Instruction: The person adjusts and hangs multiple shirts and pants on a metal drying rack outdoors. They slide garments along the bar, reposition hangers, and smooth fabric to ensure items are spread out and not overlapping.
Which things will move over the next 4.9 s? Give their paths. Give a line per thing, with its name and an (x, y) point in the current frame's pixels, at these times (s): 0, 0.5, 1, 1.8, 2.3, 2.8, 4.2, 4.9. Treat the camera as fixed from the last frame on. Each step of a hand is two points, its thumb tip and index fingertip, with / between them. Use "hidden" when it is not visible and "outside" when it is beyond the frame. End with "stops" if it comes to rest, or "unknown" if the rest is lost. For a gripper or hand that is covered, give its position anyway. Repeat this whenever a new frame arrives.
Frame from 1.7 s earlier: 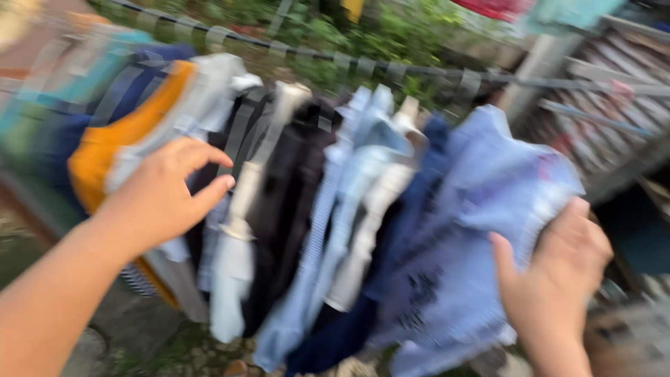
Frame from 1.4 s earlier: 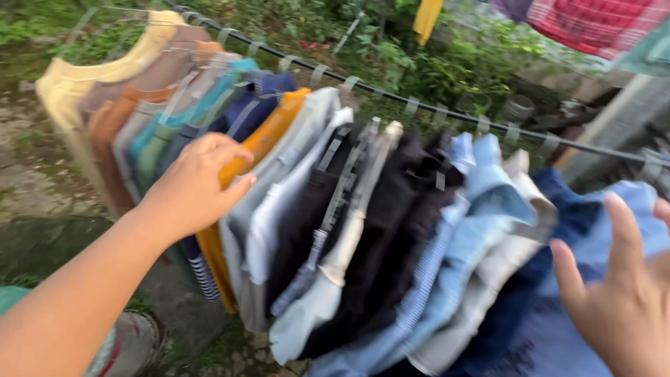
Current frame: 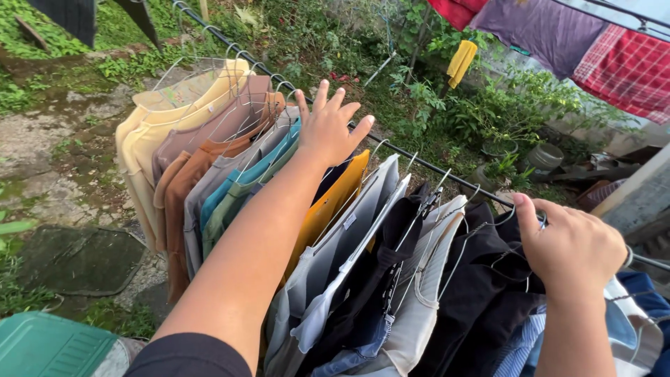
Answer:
pale yellow shirt: (157, 113) (157, 113) (157, 113) (218, 126) (192, 124) (88, 56) stops
pale yellow shirt: (162, 128) (162, 128) (162, 128) (162, 128) (162, 128) (199, 137) (159, 98) (195, 84)
left hand: (371, 118)/(359, 106) (370, 118)/(358, 109) (350, 86)/(333, 54) (211, 99)/(214, 90) (167, 82)/(177, 76) (224, 69)/(225, 65) (243, 69)/(239, 43) (214, 65)/(230, 11)
right hand: (524, 197)/(538, 205) (519, 197)/(531, 208) (445, 172)/(461, 137) (285, 118)/(285, 65) (286, 144)/(289, 83) (278, 143)/(284, 75) (282, 141)/(286, 77) (406, 199)/(411, 132)

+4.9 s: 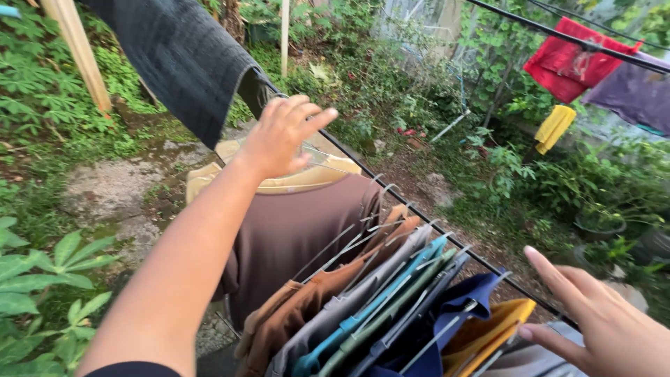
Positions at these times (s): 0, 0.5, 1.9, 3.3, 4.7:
mauve brown shirt: (298, 236) (314, 235) (314, 192) stops
rust orange shirt: (272, 304) (272, 304) (346, 192) hidden (333, 225)
taupe grey shirt: (340, 304) (340, 304) (340, 304) (339, 269) (315, 251)
left hand: (312, 160)/(335, 117) (362, 190)/(384, 163) (345, 168)/(358, 137) (417, 217)/(431, 195) (332, 145)/(340, 129)
right hand: (520, 330)/(526, 246) (510, 319)/(522, 261) (505, 307)/(517, 254) (500, 298)/(514, 250) (499, 296)/(513, 247)

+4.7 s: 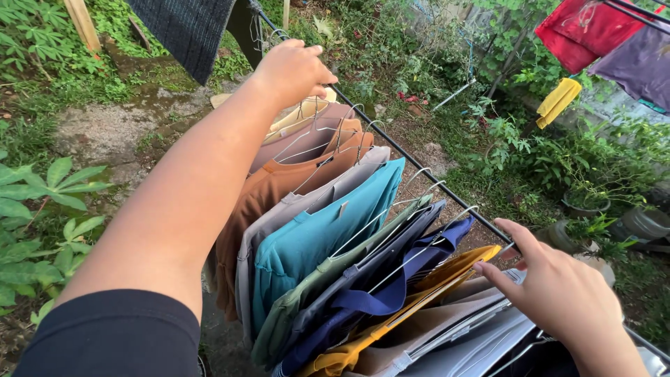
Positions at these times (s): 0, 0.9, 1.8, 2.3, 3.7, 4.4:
teal shirt: (319, 236) (319, 236) (325, 224) (315, 224) (285, 183) (285, 183)
slate blue shirt: (356, 274) (356, 274) (356, 274) (356, 274) (331, 242) (312, 208)
navy polo with white stripes: (387, 288) (387, 288) (387, 288) (387, 288) (387, 288) (362, 287)
left hand: (326, 98)/(336, 81) (344, 141)/(376, 102) (358, 140)/(385, 117) (398, 182)/(420, 163) (375, 168)/(407, 124) (382, 154)/(399, 133)
right hand: (479, 267)/(501, 220) (479, 269)/(501, 222) (478, 267)/(500, 222) (476, 266)/(497, 220) (459, 245)/(482, 196) (490, 278)/(525, 225)

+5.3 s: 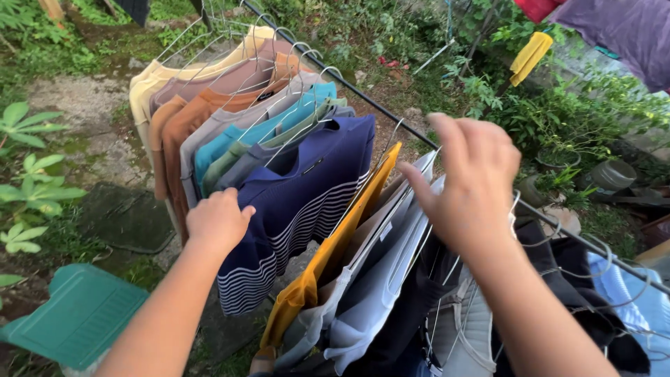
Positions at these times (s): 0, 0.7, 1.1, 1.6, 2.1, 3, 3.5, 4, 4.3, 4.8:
navy polo with white stripes: (293, 204) (284, 214) (278, 197) (277, 191) (288, 189) (285, 189) (284, 187) (277, 168) stops
mustard yellow shirt: (330, 246) (330, 246) (330, 246) (330, 246) (330, 246) (330, 246) (330, 246) (330, 246) (313, 212) (335, 166)
left hand: (253, 204)/(236, 202) (273, 213)/(272, 215) (269, 204)/(272, 207) (269, 172)/(273, 177) (273, 190)/(272, 183) (262, 188)/(269, 178) (267, 186)/(253, 187) (393, 149)/(416, 119) (375, 134)/(394, 110) (434, 166)/(456, 144)
right hand: (400, 171)/(427, 123) (299, 151)/(300, 154) (305, 142)/(308, 144) (294, 141)/(297, 143) (345, 129)/(340, 129) (341, 121)/(341, 129) (347, 81)/(349, 51) (417, 172)/(441, 148) (425, 177)/(441, 149) (437, 174)/(437, 154)

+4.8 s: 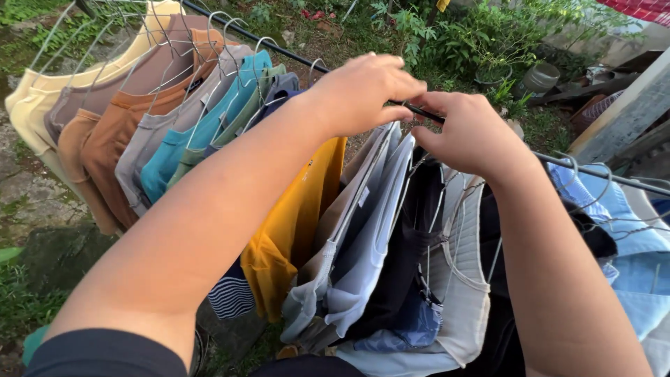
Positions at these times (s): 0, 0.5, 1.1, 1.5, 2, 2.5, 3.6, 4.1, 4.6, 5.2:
light grey sweatshirt: (340, 220) (335, 213) (319, 214) (321, 203) (330, 200) (328, 198) (309, 214) stops
white shirt: (372, 230) (372, 230) (372, 230) (372, 230) (372, 230) (372, 230) (344, 209) (343, 232) stops
black t-shirt: (408, 241) (408, 241) (408, 241) (408, 241) (408, 241) (408, 241) (408, 241) (408, 241) (412, 265) (367, 231)
left hand: (409, 121)/(425, 92) (370, 88)/(380, 81) (290, 219)/(288, 214) (298, 187)/(295, 189) (302, 186)/(296, 189) (295, 190)/(290, 197) (274, 148)/(277, 138) (342, 152)/(343, 130) (502, 158)/(518, 122) (406, 126)/(424, 98)
right hand: (416, 129)/(408, 107) (415, 119)/(410, 106) (340, 112)/(344, 105) (335, 111)/(337, 121) (339, 118)/(338, 111) (436, 120)/(433, 85) (376, 101)/(377, 81) (405, 91)/(405, 57) (530, 162)/(538, 129) (489, 160)/(501, 123)

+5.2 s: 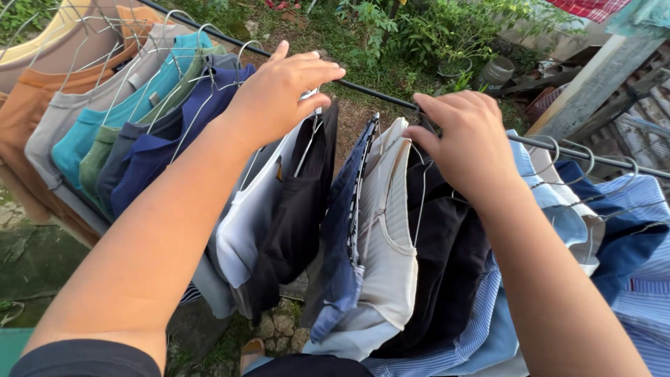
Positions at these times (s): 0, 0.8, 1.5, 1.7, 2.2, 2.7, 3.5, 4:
black t-shirt: (293, 209) (293, 287) (279, 248) (274, 232) (299, 226) stops
cream ribbed top: (385, 236) (385, 236) (368, 241) (354, 237) (401, 181) (388, 256) stops
black collared shirt: (431, 251) (431, 251) (431, 251) (431, 251) (431, 251) (418, 238) (427, 258) (429, 278)
left hand: (326, 103)/(342, 74) (384, 150)/(395, 121) (330, 196)/(323, 165) (311, 203)/(308, 173) (397, 218)/(395, 197) (462, 286)/(447, 235) (406, 269)/(406, 246) (410, 221)/(354, 190)
right hand: (405, 134)/(415, 97) (426, 115)/(430, 106) (370, 187)/(380, 151) (354, 179)/(362, 150) (388, 178)/(383, 155) (484, 242)/(478, 220) (470, 252)/(480, 254) (492, 250)/(489, 258)

